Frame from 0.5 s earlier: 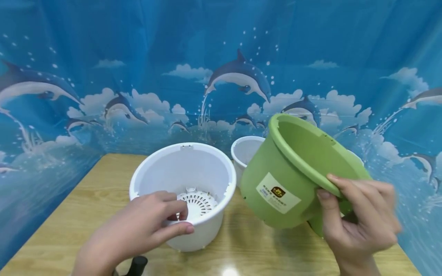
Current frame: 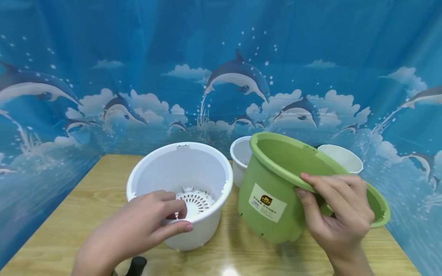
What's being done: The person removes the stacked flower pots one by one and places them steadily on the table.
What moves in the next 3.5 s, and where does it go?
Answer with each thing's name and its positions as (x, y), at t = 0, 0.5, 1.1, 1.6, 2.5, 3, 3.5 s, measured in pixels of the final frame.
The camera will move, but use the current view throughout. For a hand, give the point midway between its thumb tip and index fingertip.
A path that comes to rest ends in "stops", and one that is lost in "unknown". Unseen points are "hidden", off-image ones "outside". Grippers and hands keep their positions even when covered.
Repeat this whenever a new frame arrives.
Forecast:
green flower pot with label: (291, 186) (288, 190) (286, 191) (283, 193) (278, 209) (283, 213) (289, 211)
right hand: (303, 182) (294, 184) (284, 185) (277, 186) (259, 217) (276, 249) (282, 244)

